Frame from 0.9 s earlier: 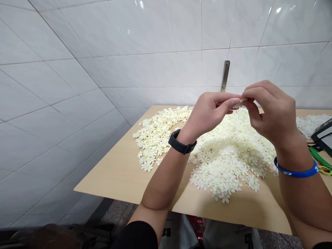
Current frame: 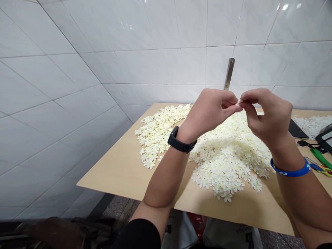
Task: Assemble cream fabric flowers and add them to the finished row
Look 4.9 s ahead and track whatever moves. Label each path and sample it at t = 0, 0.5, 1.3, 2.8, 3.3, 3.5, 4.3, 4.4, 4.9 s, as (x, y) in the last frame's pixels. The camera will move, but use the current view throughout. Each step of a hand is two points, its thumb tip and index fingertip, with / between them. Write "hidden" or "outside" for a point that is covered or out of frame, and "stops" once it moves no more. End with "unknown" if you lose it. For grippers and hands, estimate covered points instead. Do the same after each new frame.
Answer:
cream fabric flower: (239, 102) (225, 128) (226, 151) (223, 151) (227, 143) stops
left hand: (243, 106)/(238, 111) (227, 130)/(220, 140) (229, 152)/(218, 161) (225, 148)/(217, 158) (219, 143)/(217, 146) (223, 146)/(225, 138) (224, 145)/(225, 145) (223, 144)/(224, 145) (221, 142)/(222, 139)
right hand: (243, 103)/(238, 103) (227, 125)/(228, 126) (225, 148)/(235, 158) (223, 150)/(231, 160) (230, 142)/(231, 146) (227, 143)/(230, 145) (225, 146)/(228, 145) (225, 146)/(228, 145) (227, 145)/(231, 144)

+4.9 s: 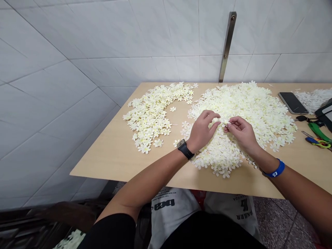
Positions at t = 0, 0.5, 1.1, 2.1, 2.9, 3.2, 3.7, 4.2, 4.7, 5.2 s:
left hand: (219, 122)/(220, 119) (221, 124)/(223, 124) (222, 123)/(221, 126) (221, 124)/(222, 126) (223, 125)/(222, 127) (221, 124)/(222, 128) (220, 124)/(220, 127) (223, 126)/(223, 127) (217, 122)/(218, 126) (216, 122)/(215, 126)

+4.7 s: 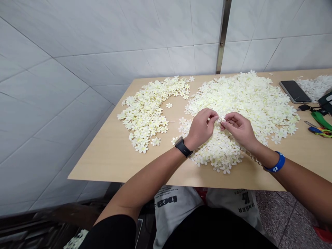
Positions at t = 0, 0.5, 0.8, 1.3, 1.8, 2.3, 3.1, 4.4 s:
left hand: (216, 116)/(217, 121) (215, 116)/(213, 121) (222, 120)/(222, 120) (218, 117)/(219, 121) (220, 119)/(221, 123) (217, 116)/(217, 119) (218, 117)/(219, 122) (219, 119)/(220, 122)

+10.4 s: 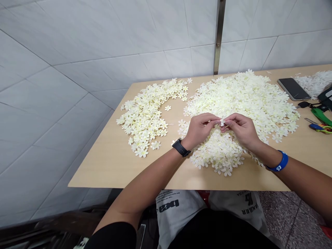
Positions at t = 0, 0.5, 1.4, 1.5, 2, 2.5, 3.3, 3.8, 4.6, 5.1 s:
cream fabric flower: (222, 122) (222, 122) (222, 122) (222, 122) (223, 123) (220, 121) (222, 120) (221, 121) (222, 121) (231, 113)
left hand: (220, 120)/(222, 123) (222, 120)/(220, 123) (220, 121)/(222, 123) (219, 121)/(222, 123) (220, 121)/(223, 124) (214, 114)/(214, 118) (220, 119)/(220, 121) (219, 119)/(222, 121) (219, 119)/(222, 123) (207, 112)/(208, 109)
right hand: (224, 121)/(224, 123) (225, 119)/(226, 124) (223, 121)/(223, 123) (223, 121)/(223, 124) (223, 122)/(223, 124) (224, 120)/(224, 122) (225, 120)/(225, 122) (224, 122)/(223, 122) (224, 122)/(224, 124) (231, 115)/(233, 111)

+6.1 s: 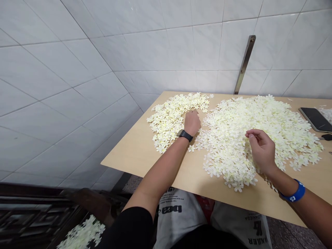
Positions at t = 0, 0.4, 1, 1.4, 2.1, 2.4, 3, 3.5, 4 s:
cream fabric flower: (246, 134) (239, 134) (239, 143) (241, 139) (245, 135) (243, 136) (242, 135) (243, 135) (240, 137)
left hand: (196, 116)/(199, 116) (233, 132)/(237, 129) (243, 154)/(236, 145) (240, 142)/(241, 140) (223, 131)/(227, 134) (195, 128)/(196, 130) (209, 122)/(209, 123) (233, 132)/(232, 132) (238, 138)/(236, 137)
right hand: (250, 135)/(247, 134) (243, 137)/(241, 135) (239, 144)/(246, 153) (242, 140)/(244, 146) (245, 137)/(246, 142) (244, 137)/(246, 143) (243, 138)/(243, 140) (243, 135)/(244, 135) (242, 136)/(241, 136)

